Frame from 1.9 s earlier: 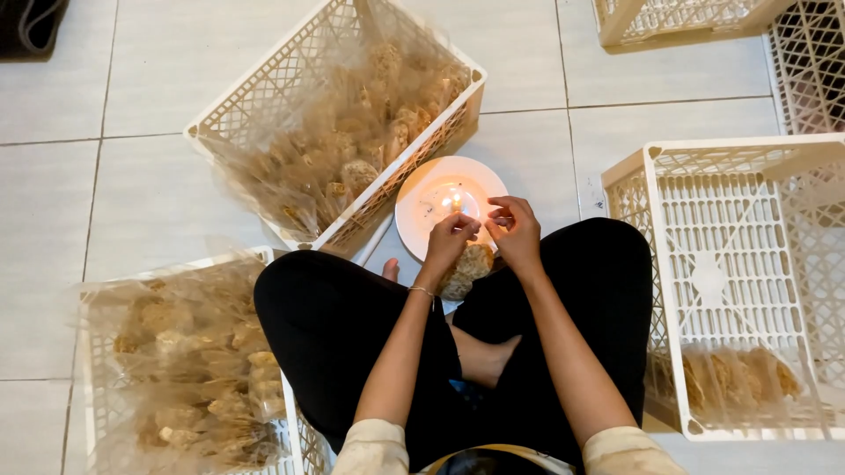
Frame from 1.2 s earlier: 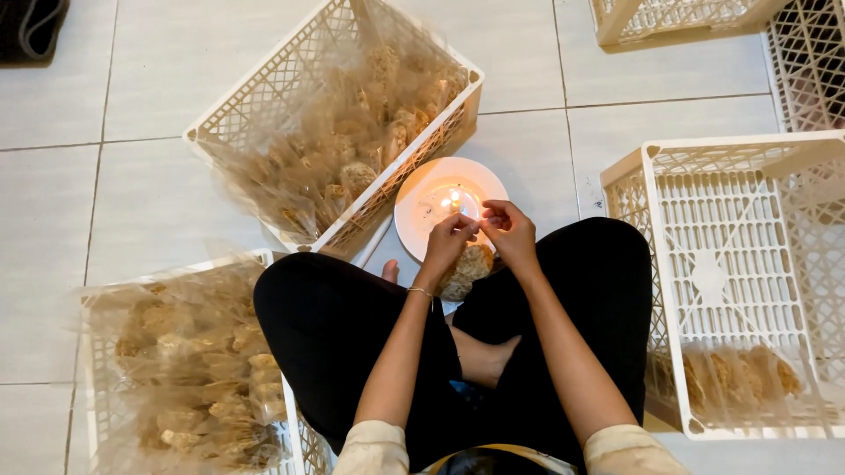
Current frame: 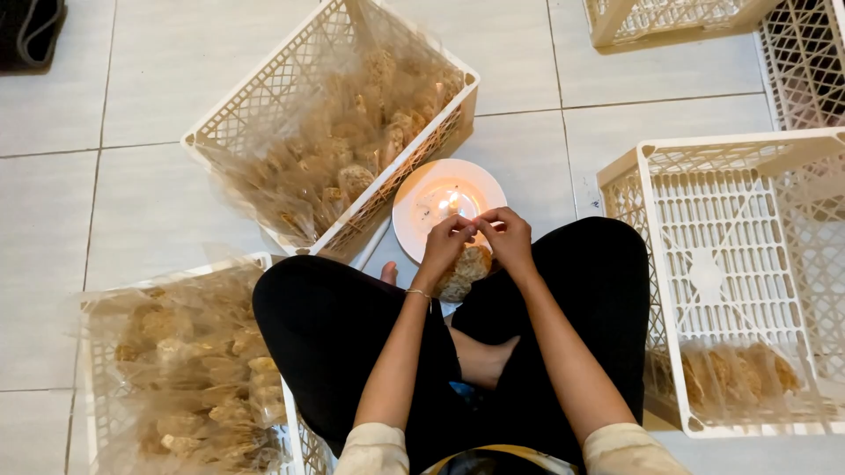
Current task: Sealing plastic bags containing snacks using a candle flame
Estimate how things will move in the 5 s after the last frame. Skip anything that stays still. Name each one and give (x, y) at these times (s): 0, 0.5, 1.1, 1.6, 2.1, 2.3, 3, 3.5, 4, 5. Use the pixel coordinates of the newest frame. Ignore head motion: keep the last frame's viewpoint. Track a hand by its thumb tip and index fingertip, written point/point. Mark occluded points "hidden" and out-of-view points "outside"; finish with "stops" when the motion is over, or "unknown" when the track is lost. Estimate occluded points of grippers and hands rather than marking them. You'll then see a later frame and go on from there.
left hand: (473, 228)/(475, 227) (475, 230)/(477, 228) (478, 225)/(475, 228) (476, 225)/(475, 228) (470, 222)/(468, 224) (474, 223)/(471, 225) (464, 215)/(460, 215) (473, 220)/(468, 220) (461, 216)/(458, 218) (448, 211)/(446, 213)
right hand: (473, 221)/(477, 218) (475, 220)/(477, 217) (480, 221)/(481, 201) (476, 219)/(477, 213) (475, 224)/(477, 224) (475, 225)/(478, 226) (470, 228)/(470, 228) (472, 229)/(473, 232) (470, 230)/(470, 236) (462, 234)/(461, 237)

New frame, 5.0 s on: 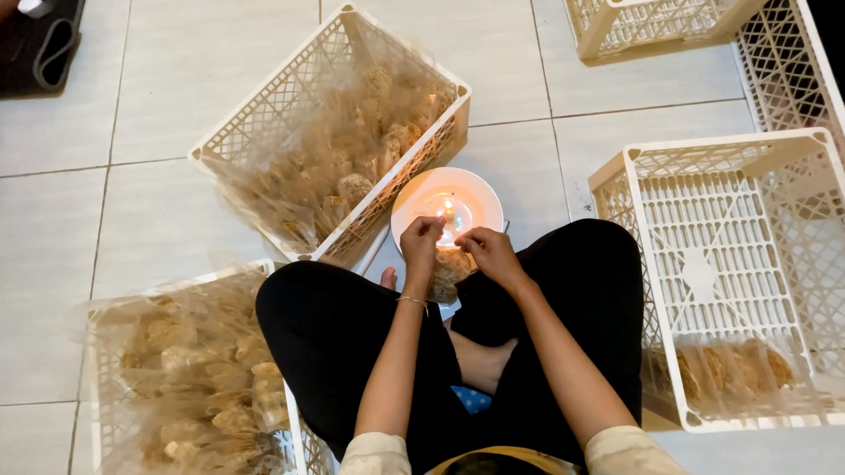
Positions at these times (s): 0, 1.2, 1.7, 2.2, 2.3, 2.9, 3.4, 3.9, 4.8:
clear plastic bag of round crackers: (452, 270) (453, 269) (453, 266) (453, 273) (461, 278) (506, 304) (520, 324) (705, 297) (717, 307)
left hand: (444, 218)/(442, 220) (456, 226)/(452, 226) (456, 223)/(454, 226) (477, 237)/(476, 238) (485, 244)/(483, 242) (503, 284)/(501, 271) (509, 300)/(513, 284) (433, 247)/(438, 235) (427, 243)/(430, 231)
right hand: (458, 240)/(457, 242) (467, 235)/(470, 218) (462, 242)/(460, 236) (464, 274)/(463, 243) (472, 270)/(468, 241) (528, 293)/(520, 266) (531, 310)/(529, 288) (725, 307)/(757, 278) (753, 321)/(778, 303)

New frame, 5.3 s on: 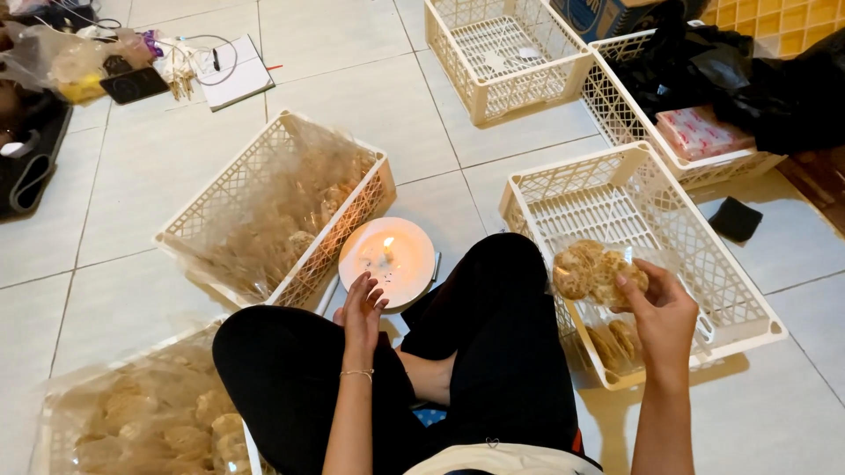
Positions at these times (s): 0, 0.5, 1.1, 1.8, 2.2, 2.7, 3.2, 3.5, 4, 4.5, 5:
clear plastic bag of round crackers: (598, 274) (617, 273) (612, 273) (613, 273) (661, 268) (786, 282) (696, 321) (698, 320) (677, 321) (677, 321) hidden
left hand: (365, 281)/(368, 273) (364, 280)/(366, 274) (362, 281)/(365, 274) (362, 281)/(365, 275) (361, 282)/(363, 277) (358, 287)/(359, 284) (363, 284)/(364, 282) (361, 284)/(363, 283) (325, 288)/(323, 282) (294, 307)/(291, 299) (200, 412)/(195, 407)
right hand: (620, 278)/(632, 262) (638, 277)/(652, 262) (632, 279)/(646, 263) (634, 278)/(648, 262) (679, 274)/(696, 264) (793, 296)/(807, 275) (704, 322)/(689, 309) (685, 310)/(701, 310) (696, 285)/(715, 262) (541, 262)/(547, 247) (379, 310)/(367, 280)

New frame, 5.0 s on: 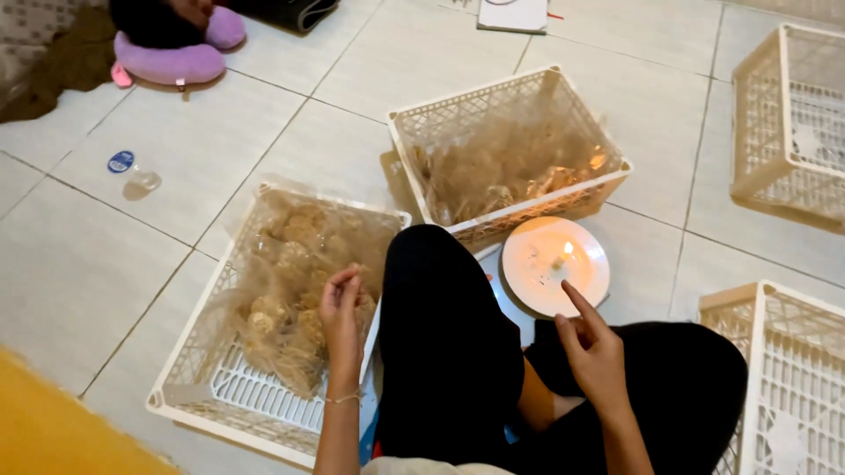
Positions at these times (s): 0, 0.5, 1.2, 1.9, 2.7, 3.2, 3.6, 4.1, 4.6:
clear plastic bag of stacked round crackers: (297, 371) (297, 371) (297, 371) (306, 354) (492, 304) (575, 347) (605, 395) (575, 421) (572, 402)
left hand: (354, 280)/(352, 273) (298, 319)/(294, 303) (297, 323)/(252, 333) (298, 374)/(282, 373) (467, 264)/(501, 273) (585, 361)/(566, 316) (612, 412)/(595, 376) (575, 440)/(573, 399) (569, 418)/(563, 386)
right hand: (561, 318)/(567, 283) (479, 292)/(475, 263) (448, 288)/(438, 268) (449, 283)/(437, 271) (510, 315)/(506, 293) (610, 339)/(599, 336) (676, 378)/(660, 377) (658, 408)/(690, 352) (641, 359)/(634, 363)

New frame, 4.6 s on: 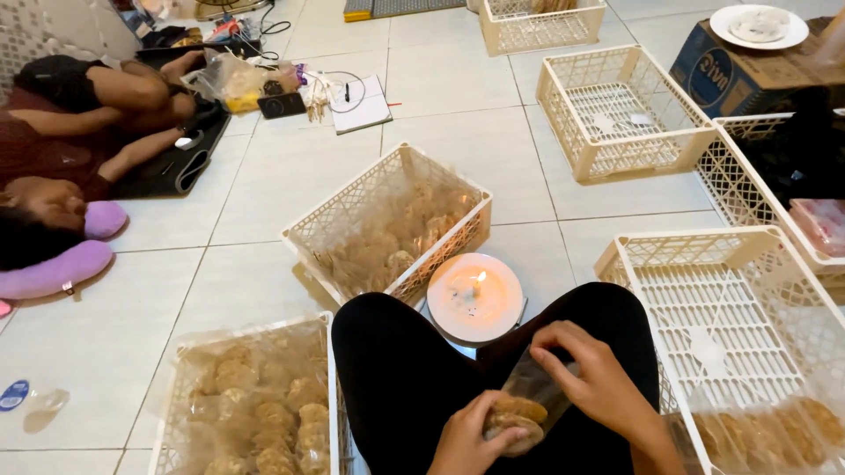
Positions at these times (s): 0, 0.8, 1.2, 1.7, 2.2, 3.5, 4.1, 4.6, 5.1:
clear plastic bag of stacked round crackers: (519, 413) (473, 327) (474, 336) (477, 342) (477, 347) (476, 346) (482, 348) stops
left hand: (524, 429)/(510, 403) (454, 301)/(456, 299) (454, 310)/(459, 311) (456, 316)/(448, 300) (449, 316)/(455, 310) (455, 318)/(458, 317) (476, 321)/(476, 317) (482, 325)/(476, 333) (480, 327)/(476, 333)
right hand: (537, 350)/(536, 355) (484, 302)/(481, 291) (495, 311)/(493, 307) (500, 319)/(508, 293) (505, 315)/(505, 290) (495, 320)/(497, 314) stops

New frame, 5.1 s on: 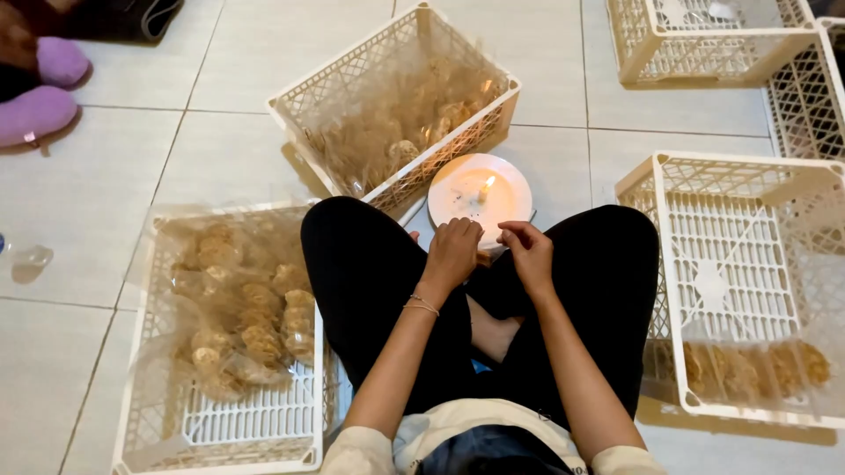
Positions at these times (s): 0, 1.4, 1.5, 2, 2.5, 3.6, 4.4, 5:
left hand: (483, 231)/(477, 237) (482, 229)/(475, 236) (482, 230)/(475, 235) (481, 230)/(475, 236) (477, 233)/(470, 243) (457, 220)/(456, 226) (451, 218)/(447, 232) (482, 232)/(477, 239)

